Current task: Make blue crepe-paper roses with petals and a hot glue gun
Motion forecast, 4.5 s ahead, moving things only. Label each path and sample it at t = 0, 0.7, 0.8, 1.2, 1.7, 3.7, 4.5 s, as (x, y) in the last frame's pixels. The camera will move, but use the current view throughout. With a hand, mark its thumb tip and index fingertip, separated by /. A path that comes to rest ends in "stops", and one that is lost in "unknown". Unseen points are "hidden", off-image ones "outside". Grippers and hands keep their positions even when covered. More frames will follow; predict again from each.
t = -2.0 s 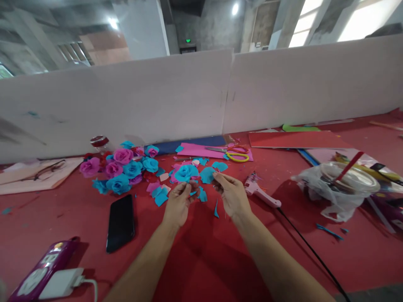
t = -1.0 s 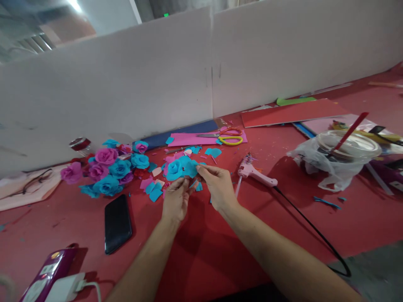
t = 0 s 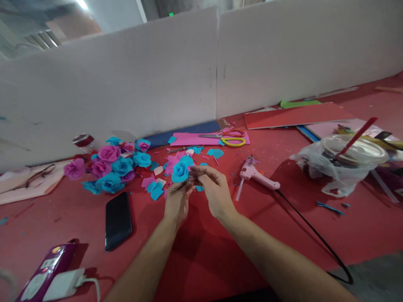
right hand: (197, 175)/(192, 170) (193, 171)/(192, 171) (193, 171)/(193, 174) (193, 172)/(192, 173) (188, 178)/(188, 176) (192, 175)/(193, 174) (197, 171)/(198, 176)

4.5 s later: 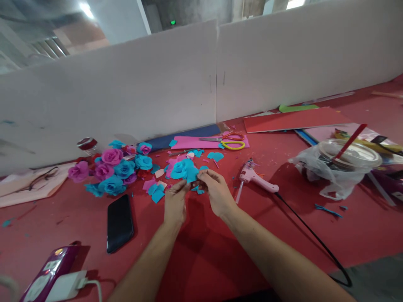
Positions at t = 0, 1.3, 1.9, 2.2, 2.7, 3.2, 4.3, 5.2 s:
blue crepe-paper rose: (183, 170) (182, 175) (180, 178) (183, 179) (183, 182) (185, 176) (179, 167) (189, 170)
pink hot glue gun: (254, 176) (254, 176) (254, 176) (254, 176) (254, 176) (254, 176) (254, 176) (222, 190)
left hand: (193, 183)/(191, 180) (189, 186)/(188, 184) (188, 186)/(187, 186) (191, 188)/(189, 185) (191, 188)/(189, 189) (195, 188)/(194, 185) (186, 179)/(185, 180) (194, 184)/(194, 189)
right hand: (198, 174)/(199, 179) (199, 184)/(199, 177) (184, 185)/(185, 183) (185, 185)/(186, 187) (187, 186)/(186, 189) (189, 185)/(186, 184) (208, 174)/(205, 171) (221, 202)/(218, 191)

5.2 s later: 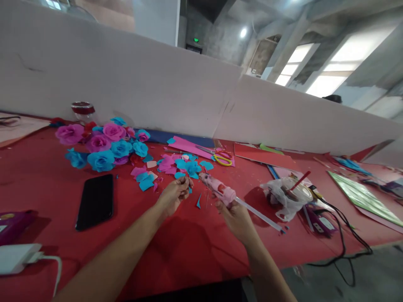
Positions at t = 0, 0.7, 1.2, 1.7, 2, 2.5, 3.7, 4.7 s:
pink hot glue gun: (220, 189) (215, 189) (220, 188) (218, 193) (209, 192) (216, 189) (239, 190) (239, 190)
left hand: (193, 180)/(191, 185) (194, 182)/(191, 186) (193, 180)/(191, 185) (193, 180)/(190, 184) (194, 180)/(189, 184) (194, 181)/(191, 185) (191, 180)/(189, 179) (184, 179)/(184, 177)
right hand: (215, 199)/(213, 191) (208, 198)/(203, 188) (213, 199)/(208, 193) (215, 203)/(215, 200) (205, 202)/(207, 200) (210, 198)/(211, 197) (188, 175)/(184, 175) (191, 178)/(188, 177)

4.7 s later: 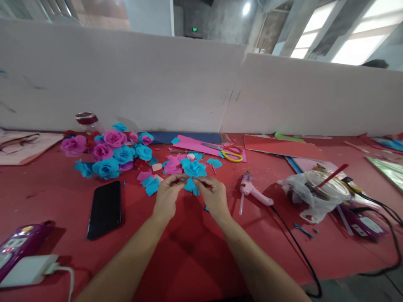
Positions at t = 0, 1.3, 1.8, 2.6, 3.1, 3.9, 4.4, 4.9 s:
blue crepe-paper rose: (195, 169) (192, 173) (197, 172) (192, 169) (194, 170) (186, 164) (153, 156) (160, 159)
left hand: (188, 182)/(188, 181) (200, 193)/(188, 211) (191, 182)/(190, 177) (196, 186)/(194, 183) (198, 187)/(197, 184) (192, 180)/(189, 180) (167, 169)/(164, 172) unknown
right hand: (195, 181)/(192, 180) (194, 183)/(189, 182) (197, 181)/(194, 184) (196, 182)/(198, 176) (199, 179)/(200, 179) (215, 172)/(212, 174) (232, 168)/(226, 179) (205, 173)/(206, 171)

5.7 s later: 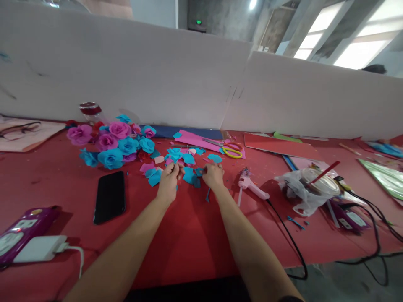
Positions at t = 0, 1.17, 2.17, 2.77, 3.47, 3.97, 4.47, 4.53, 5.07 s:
blue crepe-paper rose: (174, 155) (170, 161) (188, 175) (187, 176) (188, 176) (184, 173) (184, 166) (185, 162) (183, 158)
pink hot glue gun: (249, 185) (249, 185) (235, 195) (212, 206) (217, 201) (245, 180) (249, 182) stops
blue crepe-paper petal: (199, 172) (192, 171) (191, 200) (190, 199) (190, 198) (190, 188) (196, 187) (196, 182) (210, 161)
left hand: (180, 163)/(182, 168) (189, 170)/(185, 166) (193, 194)/(191, 192) (194, 195)/(192, 194) (190, 198)/(190, 194) (188, 185)/(189, 183) (196, 183)/(187, 180) (193, 176)/(187, 175) (190, 167)/(190, 170)
right hand: (203, 171)/(204, 168) (190, 173)/(192, 168) (234, 202)/(230, 197) (210, 218)/(203, 208) (214, 211)/(210, 204) (251, 188)/(250, 181) (195, 181)/(192, 182) (197, 174)/(194, 174) (217, 159)/(215, 162)

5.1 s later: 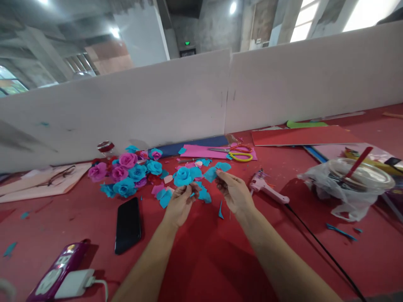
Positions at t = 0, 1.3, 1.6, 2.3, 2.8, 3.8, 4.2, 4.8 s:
blue crepe-paper rose: (183, 176) (188, 180) (189, 181) (191, 182) (193, 181) stops
left hand: (192, 185)/(193, 187) (200, 189)/(198, 192) (200, 189)/(198, 192) (200, 190)/(197, 191) (201, 190)/(197, 190) (200, 191)/(197, 189) stops
right hand: (217, 171)/(217, 174) (213, 174)/(210, 177) (211, 176)/(207, 178) (208, 179)/(204, 183) (208, 180)/(205, 180) (204, 188)/(201, 186) (201, 192)/(198, 190) (201, 189)/(198, 189)

